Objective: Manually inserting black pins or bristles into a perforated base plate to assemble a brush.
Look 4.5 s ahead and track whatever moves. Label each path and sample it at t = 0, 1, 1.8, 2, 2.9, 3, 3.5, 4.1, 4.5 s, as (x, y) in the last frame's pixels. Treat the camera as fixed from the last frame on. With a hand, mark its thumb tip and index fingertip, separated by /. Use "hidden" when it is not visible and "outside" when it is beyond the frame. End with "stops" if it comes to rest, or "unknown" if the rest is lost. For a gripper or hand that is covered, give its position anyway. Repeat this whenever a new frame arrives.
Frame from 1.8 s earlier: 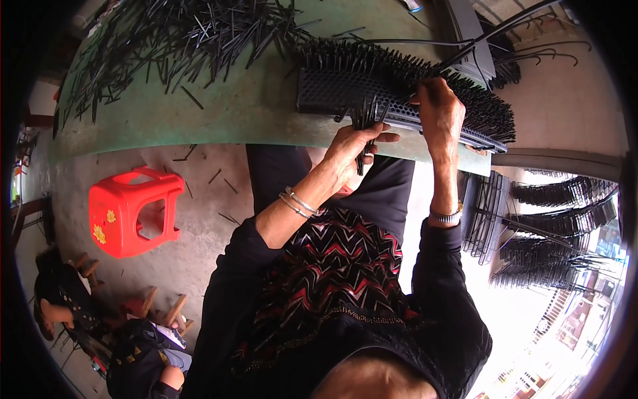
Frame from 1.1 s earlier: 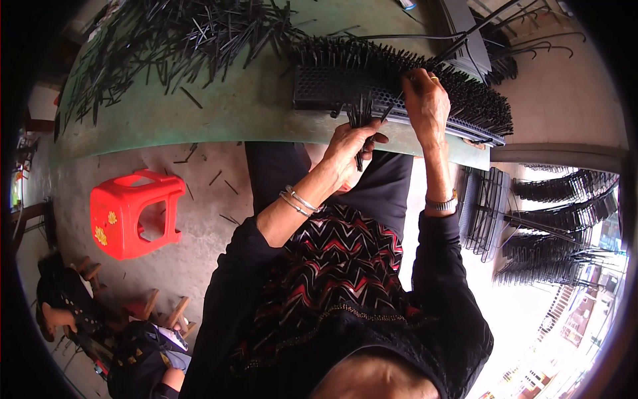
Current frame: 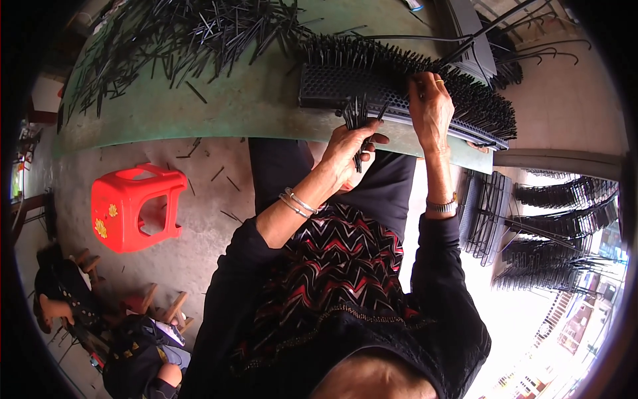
bundle of black pins: (357, 120) (357, 120) (360, 121) (365, 128) (365, 131) (367, 130) (369, 126) (367, 124) (364, 123)
left hand: (378, 122)/(381, 125) (380, 124)/(381, 126) (382, 125)/(385, 127) (387, 131)/(390, 134) (386, 134)/(390, 137) (386, 132)/(391, 137) (389, 130)/(394, 136) (380, 123)/(379, 131) (382, 124)/(379, 133)
right hand: (413, 80)/(416, 78) (414, 82)/(414, 75) (406, 97)/(413, 91) (397, 118)/(396, 118) (442, 95)/(441, 90) (437, 91)/(436, 83) (424, 101)/(431, 87) (440, 96)/(439, 91) (433, 94)/(434, 88)

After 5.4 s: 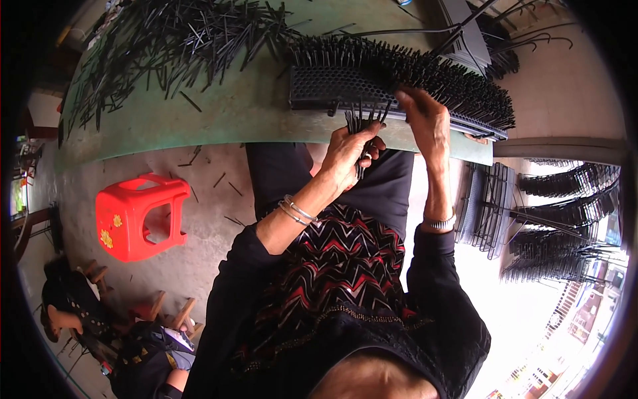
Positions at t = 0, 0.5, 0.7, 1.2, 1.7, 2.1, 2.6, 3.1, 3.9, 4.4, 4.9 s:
bundle of black pins: (359, 126) (362, 129) (361, 131) (363, 131) (365, 131) (358, 126) (362, 126) (358, 124) (352, 121) (347, 118) (344, 115)
left hand: (377, 122)/(380, 133) (379, 127)/(385, 134) (380, 129)/(386, 135) (383, 132)/(388, 137) (384, 133)/(390, 139) (373, 126)/(382, 134) (382, 124)/(391, 132) (380, 126)/(384, 135) (364, 112)/(372, 115) (358, 108)/(369, 113) (355, 108)/(364, 118)
right hand: (404, 97)/(405, 87) (428, 89)/(430, 85) (411, 89)/(412, 85) (405, 90)/(407, 83) (429, 96)/(429, 94) (429, 93)/(430, 89) (409, 93)/(412, 89) (387, 115)/(386, 112) (408, 57)/(410, 54) (404, 55)/(404, 53) (404, 53)/(404, 50)

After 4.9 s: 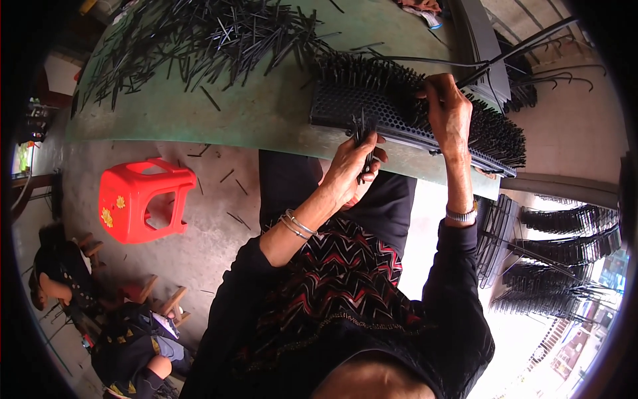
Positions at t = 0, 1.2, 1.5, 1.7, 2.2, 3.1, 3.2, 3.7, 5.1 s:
right hand: (430, 84)/(430, 80) (390, 122)/(389, 117) (393, 126)/(390, 124) (390, 124)/(388, 123) (395, 122)/(392, 121) (411, 77)/(412, 72) (411, 76)/(411, 71) (407, 75)/(406, 70) (377, 114)/(371, 114)

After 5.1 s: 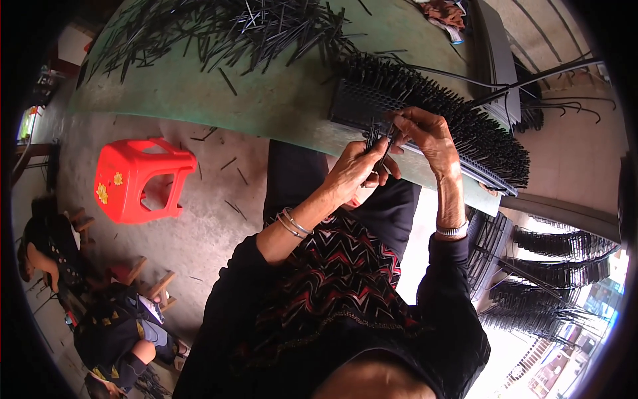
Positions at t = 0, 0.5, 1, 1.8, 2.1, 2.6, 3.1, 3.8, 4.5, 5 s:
bundle of black pins: (374, 140) (361, 137) (357, 133) (363, 139) (345, 132) (346, 133) (343, 134) (353, 132) (362, 130) (371, 136)
left hand: (383, 136)/(395, 154) (371, 133)/(376, 146) (368, 132)/(374, 143) (377, 132)/(389, 145) (353, 126)/(365, 133) (356, 128)/(362, 142) (350, 130)/(355, 145) (361, 132)/(372, 142) (369, 128)/(379, 141) (377, 129)/(389, 154)
right hand: (398, 119)/(391, 119) (421, 85)/(417, 78) (403, 89)/(399, 79) (384, 128)/(381, 126) (408, 101)/(405, 98) (407, 81)/(406, 78) (405, 76)/(406, 72) (389, 81)/(387, 75) (392, 83)/(391, 68) (377, 123)/(368, 121)

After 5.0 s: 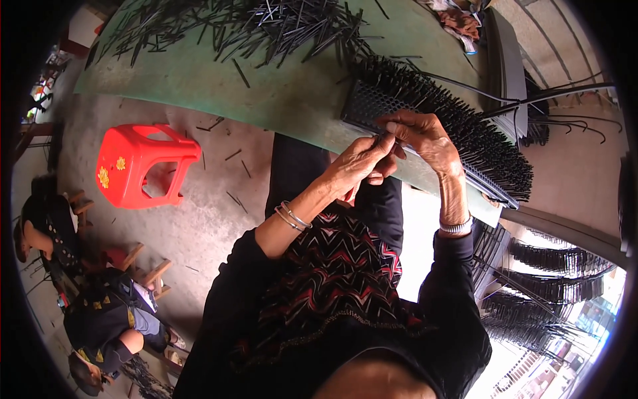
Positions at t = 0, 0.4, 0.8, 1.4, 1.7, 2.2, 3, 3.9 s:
bundle of black pins: hidden hidden hidden hidden (316, 34) (316, 29) (318, 27) (282, 20)
left hand: (389, 132)/(398, 158) (368, 120)/(377, 135) (338, 97)/(335, 101) (325, 44)/(283, 24) (318, 46)/(294, 18) (303, 40)/(292, 16) (309, 43)/(303, 31) (298, 17)/(297, 22)
right hand: (389, 126)/(380, 123) (411, 98)/(403, 90) (409, 78)/(405, 69) (400, 86)/(395, 75) (393, 86)/(388, 74) (388, 86)/(382, 72) (406, 81)/(403, 69) (316, 58)/(324, 44)

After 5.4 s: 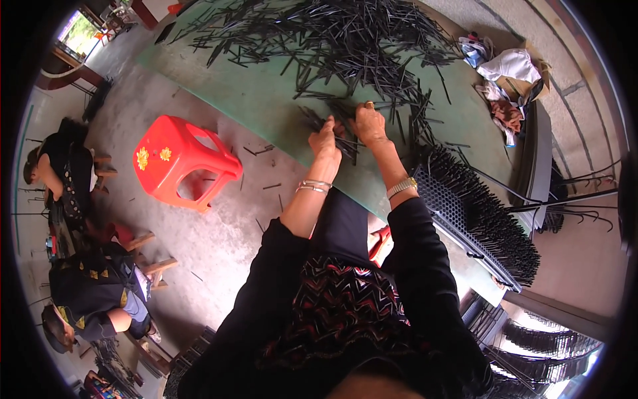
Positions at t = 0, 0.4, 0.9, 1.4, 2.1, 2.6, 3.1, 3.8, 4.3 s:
bundle of black pins: (329, 131) (350, 123) (342, 84) (335, 94) (350, 100) (368, 135) (373, 139) stops
left hand: (329, 115)/(330, 121) (352, 103)/(352, 110) (358, 83)/(355, 84) (350, 98)/(345, 97) (369, 105)/(367, 105) (381, 137)/(373, 141) (387, 144)/(378, 141) (389, 147)/(380, 143) (389, 147)/(381, 145)
right hand: (348, 121)/(356, 108) (359, 113)/(362, 114) (386, 119)/(389, 115) (370, 138)/(380, 136) (398, 140)/(404, 133) (466, 176)/(467, 169) (442, 164)/(447, 160) (430, 154)/(434, 150) (443, 168)/(446, 163)

